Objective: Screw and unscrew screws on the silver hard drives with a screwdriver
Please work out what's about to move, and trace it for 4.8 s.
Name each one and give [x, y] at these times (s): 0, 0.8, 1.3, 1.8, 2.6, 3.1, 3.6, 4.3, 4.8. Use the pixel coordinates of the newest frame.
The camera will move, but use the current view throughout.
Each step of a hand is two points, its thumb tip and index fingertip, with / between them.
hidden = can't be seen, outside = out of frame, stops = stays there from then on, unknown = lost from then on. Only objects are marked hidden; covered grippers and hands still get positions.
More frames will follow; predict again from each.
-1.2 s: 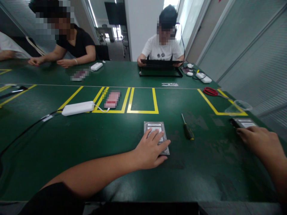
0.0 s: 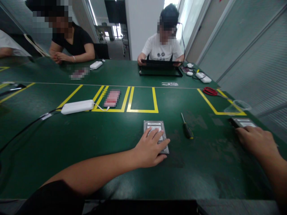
left hand: [166, 157]/[170, 140] [166, 157]/[170, 140] [166, 157]/[169, 140] [165, 157]/[170, 140] [166, 157]/[170, 140] [166, 157]/[169, 140] [166, 157]/[170, 141] [165, 157]/[170, 140] [160, 136]/[160, 130]

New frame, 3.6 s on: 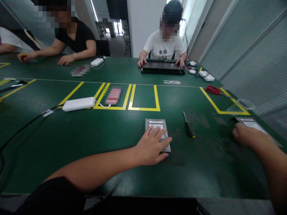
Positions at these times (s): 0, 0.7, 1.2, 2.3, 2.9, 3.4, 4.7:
black and yellow screwdriver: [189, 126] [189, 126] [189, 126] [189, 126] [188, 124] [183, 119] [175, 119]
left hand: [168, 155]/[171, 139] [167, 155]/[171, 139] [162, 135]/[162, 128] [162, 131]/[161, 131] [147, 127]/[147, 127] [146, 124]/[145, 127] [147, 124]/[146, 125]
right hand: [234, 129]/[236, 132] [216, 118]/[218, 120] [171, 124]/[172, 128] [172, 129]/[169, 127] [187, 128]/[192, 131] [184, 122]/[187, 124] [174, 122]/[176, 122]

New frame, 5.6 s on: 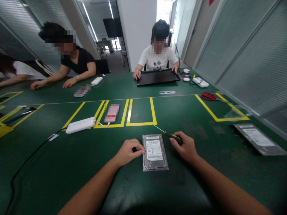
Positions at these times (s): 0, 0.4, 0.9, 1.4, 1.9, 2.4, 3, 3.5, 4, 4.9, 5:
black and yellow screwdriver: [171, 136] [170, 136] [170, 136] [171, 135] [174, 133] [171, 133] [154, 141] [148, 144] [147, 143] [141, 148] [141, 148]
right hand: [172, 139]/[174, 138] [171, 140]/[172, 139] [171, 139]/[172, 139] [172, 139]/[174, 139] [174, 136]/[175, 135] [174, 131]/[172, 129] [149, 137]/[153, 137] [144, 141]/[146, 140] [144, 141]/[146, 139] [141, 144]/[139, 140] [143, 142]/[138, 138]

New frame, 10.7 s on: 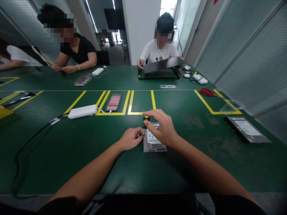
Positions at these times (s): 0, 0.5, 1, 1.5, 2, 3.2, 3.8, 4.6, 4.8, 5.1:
black and yellow screwdriver: [146, 122] [146, 121] [147, 122] [147, 121] [147, 121] [153, 117] [152, 118] [150, 119] [148, 120] [147, 121]
right hand: [147, 122]/[142, 116] [149, 120]/[144, 114] [149, 121]/[144, 114] [149, 121]/[145, 113] [149, 120]/[144, 113] [155, 115]/[153, 106] [154, 116]/[152, 107] [150, 119]/[147, 112] [148, 121]/[146, 115] [147, 122]/[145, 116]

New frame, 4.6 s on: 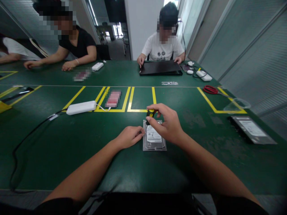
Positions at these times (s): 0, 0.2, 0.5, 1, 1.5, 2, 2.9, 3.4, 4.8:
black and yellow screwdriver: [149, 118] [148, 118] [147, 119] [147, 119] [147, 119] [147, 119] [146, 120] [147, 121] [146, 122]
right hand: [150, 117]/[147, 110] [148, 119]/[145, 113] [147, 120]/[144, 114] [146, 121]/[145, 114] [147, 121]/[145, 114] [146, 121]/[145, 114] [148, 118]/[144, 114] [147, 119]/[144, 116] [146, 121]/[144, 117]

